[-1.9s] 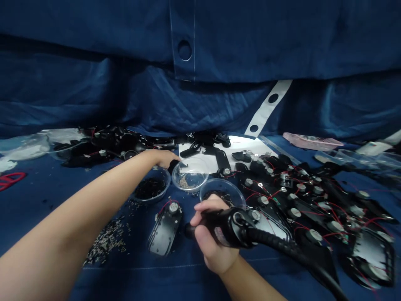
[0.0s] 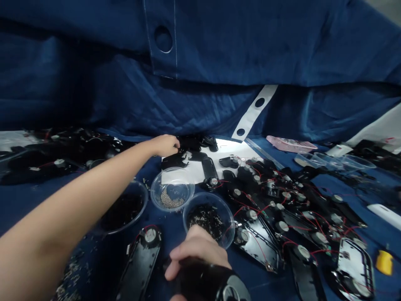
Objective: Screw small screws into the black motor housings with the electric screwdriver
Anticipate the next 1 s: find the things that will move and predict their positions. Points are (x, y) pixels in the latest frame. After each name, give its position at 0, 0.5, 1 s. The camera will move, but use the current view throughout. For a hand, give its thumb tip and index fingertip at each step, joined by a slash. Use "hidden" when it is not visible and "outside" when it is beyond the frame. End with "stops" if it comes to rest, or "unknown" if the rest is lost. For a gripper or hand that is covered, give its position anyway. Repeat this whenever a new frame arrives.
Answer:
black electric screwdriver: (204, 281) (201, 296) (199, 279)
flat black plastic cover: (177, 149) (79, 195) (82, 193)
left hand: (174, 152)/(179, 149) (60, 214)/(78, 193) (78, 208)/(86, 187)
right hand: (160, 294)/(169, 261) outside/(166, 267) (181, 270)/(175, 252)

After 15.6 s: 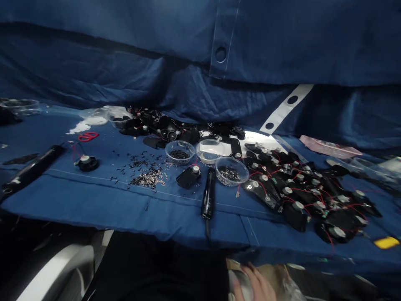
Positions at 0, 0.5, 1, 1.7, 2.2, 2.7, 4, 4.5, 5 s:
oblong black motor housing with red wire: (189, 176) (188, 176) (220, 194) (176, 210) (181, 201) (184, 199) (174, 194) (347, 220) (267, 212)

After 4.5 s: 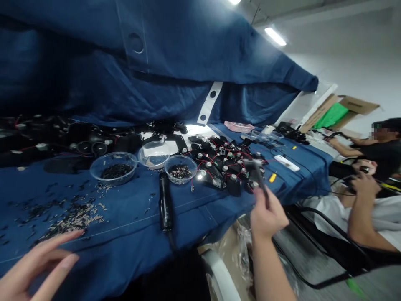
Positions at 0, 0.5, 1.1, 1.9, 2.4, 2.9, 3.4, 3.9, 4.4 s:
oblong black motor housing with red wire: (257, 179) (214, 196) (213, 190) (209, 186) stops
small round black motor housing with red wire: outside outside outside outside outside outside (28, 207) (126, 194) (129, 197)
right hand: (258, 191)/(263, 185) (219, 211)/(220, 207) (219, 204)/(220, 198) (211, 201)/(218, 193) unknown

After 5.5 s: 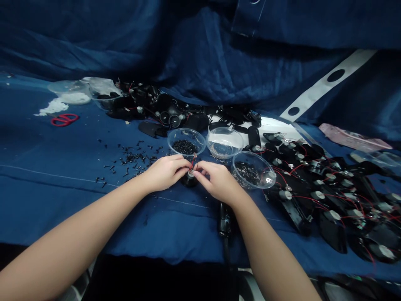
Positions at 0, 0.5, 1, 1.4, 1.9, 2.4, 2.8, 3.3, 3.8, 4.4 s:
black electric screwdriver: (224, 216) (224, 216) (224, 216) (221, 206) (255, 159) (281, 156) (283, 166) (286, 168) (288, 171) (257, 162)
small round black motor housing with red wire: (190, 176) (190, 178) (190, 178) (189, 178) (197, 179) stops
left hand: (188, 168)/(191, 170) (174, 166)/(175, 168) (165, 166)/(175, 165) (179, 177)/(187, 171) (191, 182)/(187, 175) (182, 167)/(183, 167) (206, 194)/(200, 197) (205, 195)/(207, 198) (206, 195)/(207, 198) (201, 184)/(201, 179)
right hand: (194, 173)/(194, 175) (196, 172)/(197, 177) (226, 182)/(213, 178) (236, 197)/(218, 195) (244, 162)/(253, 147) (282, 151)/(279, 143) (308, 160)/(284, 150) (309, 160)/(288, 151) (320, 170)/(296, 153) (316, 165)/(264, 149)

